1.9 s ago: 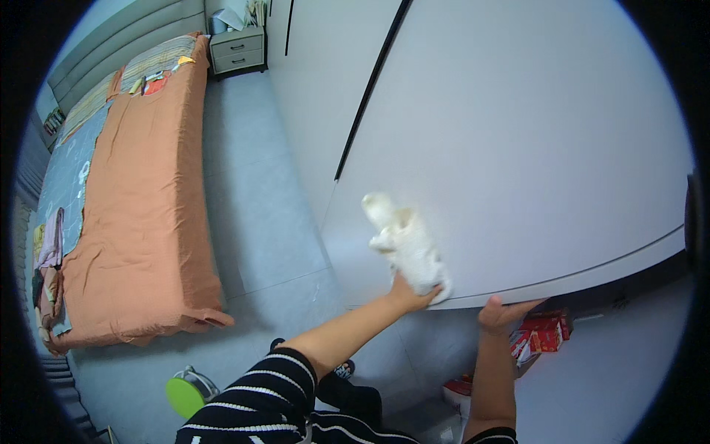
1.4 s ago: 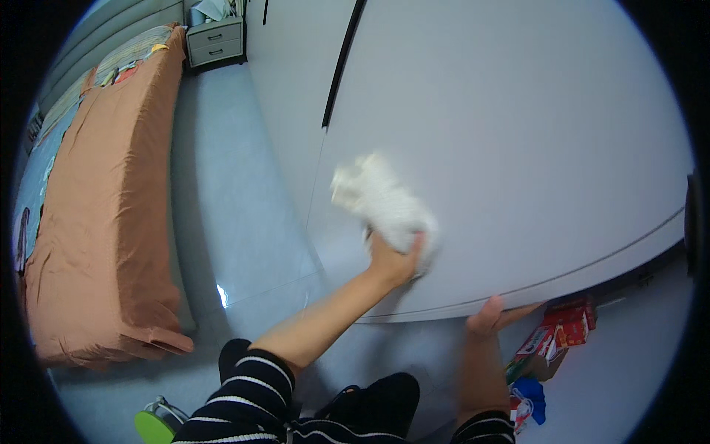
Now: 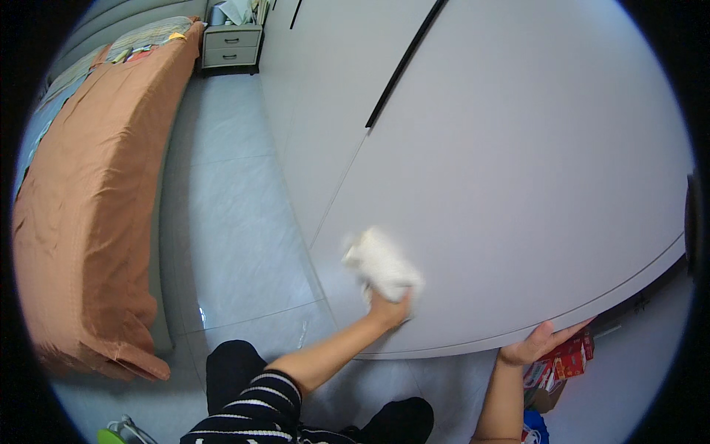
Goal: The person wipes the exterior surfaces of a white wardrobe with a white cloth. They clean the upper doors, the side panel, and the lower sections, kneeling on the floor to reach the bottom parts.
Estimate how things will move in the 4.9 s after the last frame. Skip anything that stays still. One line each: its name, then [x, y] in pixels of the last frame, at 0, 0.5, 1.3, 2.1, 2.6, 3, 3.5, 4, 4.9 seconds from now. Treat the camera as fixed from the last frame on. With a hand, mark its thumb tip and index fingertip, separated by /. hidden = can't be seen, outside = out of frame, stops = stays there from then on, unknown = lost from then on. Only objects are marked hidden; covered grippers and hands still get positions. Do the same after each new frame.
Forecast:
white cleaning cloth: [383, 266] [332, 227] [322, 246] [321, 241] [437, 283] [358, 349] [321, 276] [341, 269] [464, 377]
left hand: [409, 292]/[400, 268] [350, 240]/[344, 234] [330, 241]/[325, 239] [321, 232]/[322, 235] [450, 336]/[457, 306] [369, 346]/[362, 336] [328, 277]/[332, 279] [357, 279]/[352, 273] [435, 413]/[456, 393]
right hand: [549, 326]/[590, 307] [549, 329]/[592, 313] [533, 324]/[563, 323] [534, 328]/[564, 325] [550, 331]/[591, 314] [542, 328]/[571, 329] [567, 335]/[593, 335] [559, 349]/[580, 339] [480, 376]/[472, 360]

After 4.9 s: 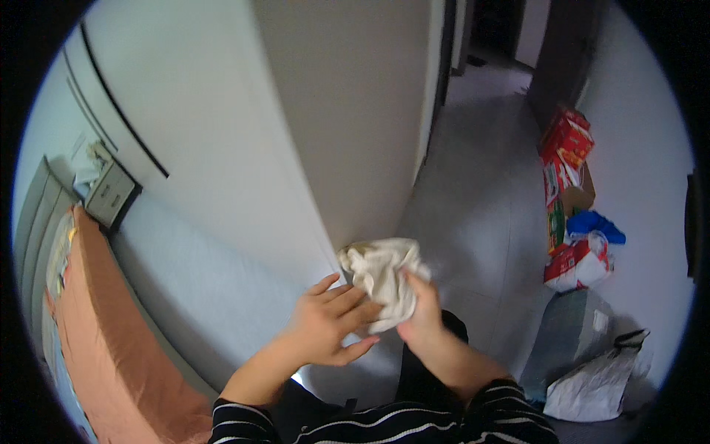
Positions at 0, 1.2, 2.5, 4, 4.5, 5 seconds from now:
white cleaning cloth: [383, 277] [397, 181] [393, 200] [386, 259] [395, 204] [345, 316]
left hand: [369, 335]/[372, 303] [339, 236]/[334, 207] [341, 241]/[345, 219] [338, 247]/[348, 239] [336, 237]/[347, 218] [339, 241]/[347, 218]
right hand: [407, 261]/[395, 249] [387, 201]/[391, 194] [383, 186]/[388, 183] [385, 259]/[376, 260] [391, 218]/[386, 215] [367, 292]/[357, 291]

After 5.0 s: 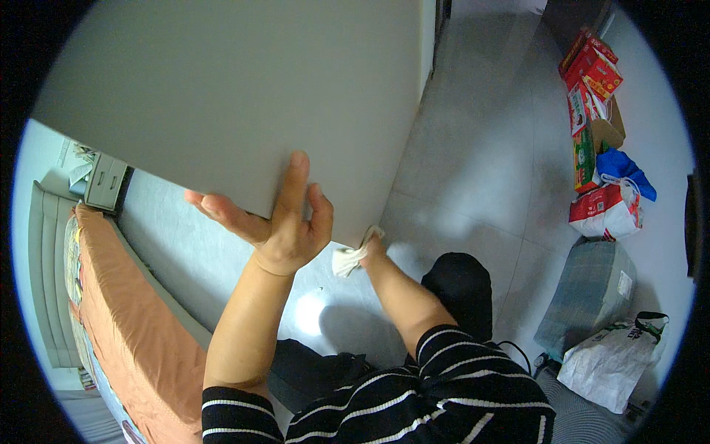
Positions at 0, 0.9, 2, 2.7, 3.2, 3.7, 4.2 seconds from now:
white cleaning cloth: [353, 255] [340, 280] [330, 236] [288, 229] hidden hidden hidden
left hand: [304, 193]/[307, 161] [276, 264]/[230, 230] [359, 242]/[345, 233] [341, 233]/[326, 213] unknown
right hand: [375, 226]/[365, 225] [352, 244]/[342, 244] [248, 195]/[288, 46] [331, 227]/[284, 59] [354, 210]/[317, 45] [343, 169]/[345, 39] [335, 157]/[318, 46]

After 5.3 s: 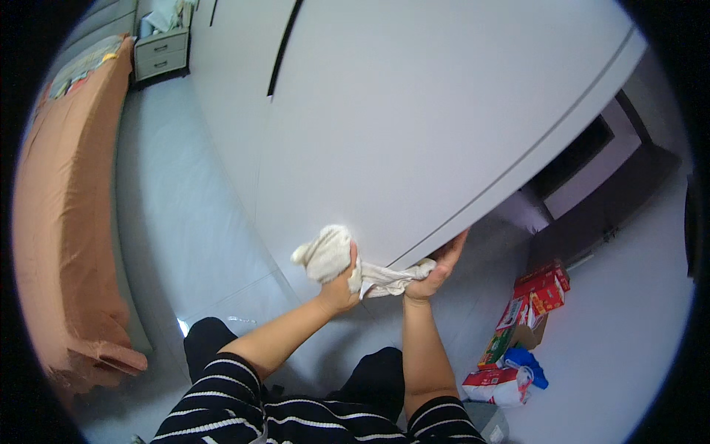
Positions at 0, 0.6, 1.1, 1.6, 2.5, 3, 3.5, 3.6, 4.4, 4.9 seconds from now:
white cleaning cloth: [344, 261] [368, 255] [398, 92] [310, 272] [334, 306] [273, 245] [305, 280] [303, 262] [271, 240] [295, 286]
left hand: [373, 281]/[352, 239] [387, 279]/[392, 253] [419, 147]/[423, 91] [326, 260]/[316, 247] [328, 296]/[319, 287] [285, 252]/[276, 246] [307, 262]/[310, 257] [298, 252]/[288, 246] [274, 243]/[266, 234] [295, 281]/[290, 275]
right hand: [440, 265]/[462, 220] [434, 260]/[460, 233] [443, 261]/[461, 230] [431, 261]/[464, 239] [443, 278]/[466, 255] [485, 296]/[495, 266] [440, 274]/[459, 248] [440, 273]/[460, 250] [486, 293]/[498, 265] [499, 300]/[496, 270]

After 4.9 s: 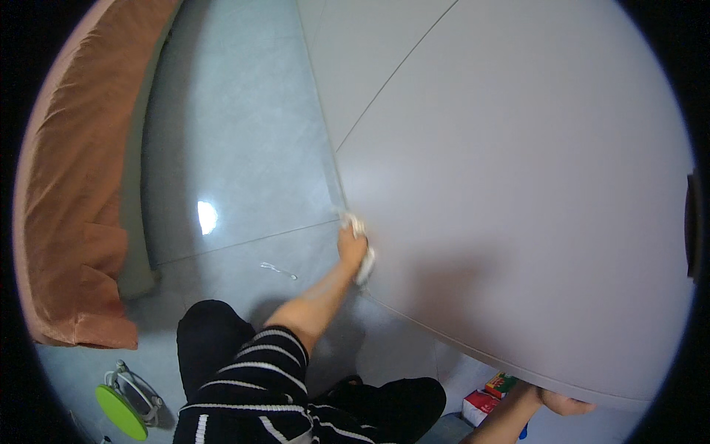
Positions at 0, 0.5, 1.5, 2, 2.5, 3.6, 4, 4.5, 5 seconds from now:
white cleaning cloth: [359, 242] [372, 283] [380, 301] [411, 197] [541, 131] [384, 140] [401, 58] [387, 74] [345, 136]
left hand: [363, 237]/[358, 225] [373, 284]/[365, 266] [382, 302]/[375, 284] [424, 245]/[428, 214] [542, 223]/[575, 183] [413, 151]/[401, 140] [409, 74]/[401, 60] [410, 87]/[402, 67] [347, 122]/[347, 130]
right hand: [584, 407]/[601, 378] [587, 400]/[605, 370] [591, 395]/[613, 363] [588, 385]/[610, 364] [581, 355]/[603, 346] [562, 369]/[585, 366] [569, 363]/[584, 362] [568, 374]/[580, 374] [559, 395]/[566, 398]

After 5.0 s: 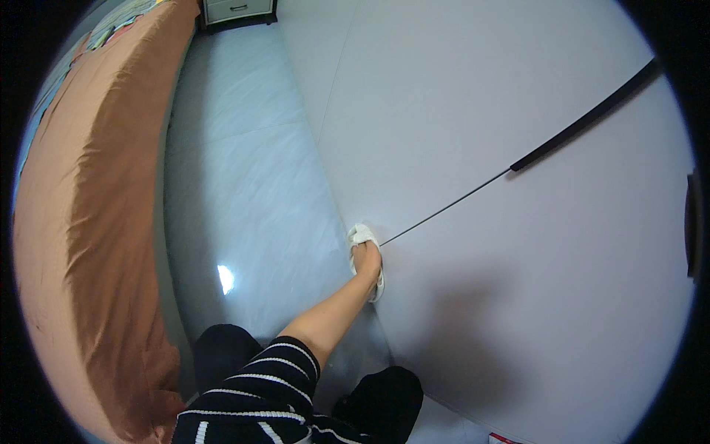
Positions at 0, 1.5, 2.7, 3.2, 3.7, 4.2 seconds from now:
white cleaning cloth: [365, 244] [356, 166] [383, 174] hidden outside [460, 404]
left hand: [366, 233]/[366, 236] [371, 179]/[359, 168] [389, 187]/[403, 175] [471, 317]/[510, 288] [457, 309]/[481, 289] [410, 300]/[429, 282]
right hand: [556, 437]/[566, 436] outside/[573, 436] [388, 214]/[377, 185] unknown

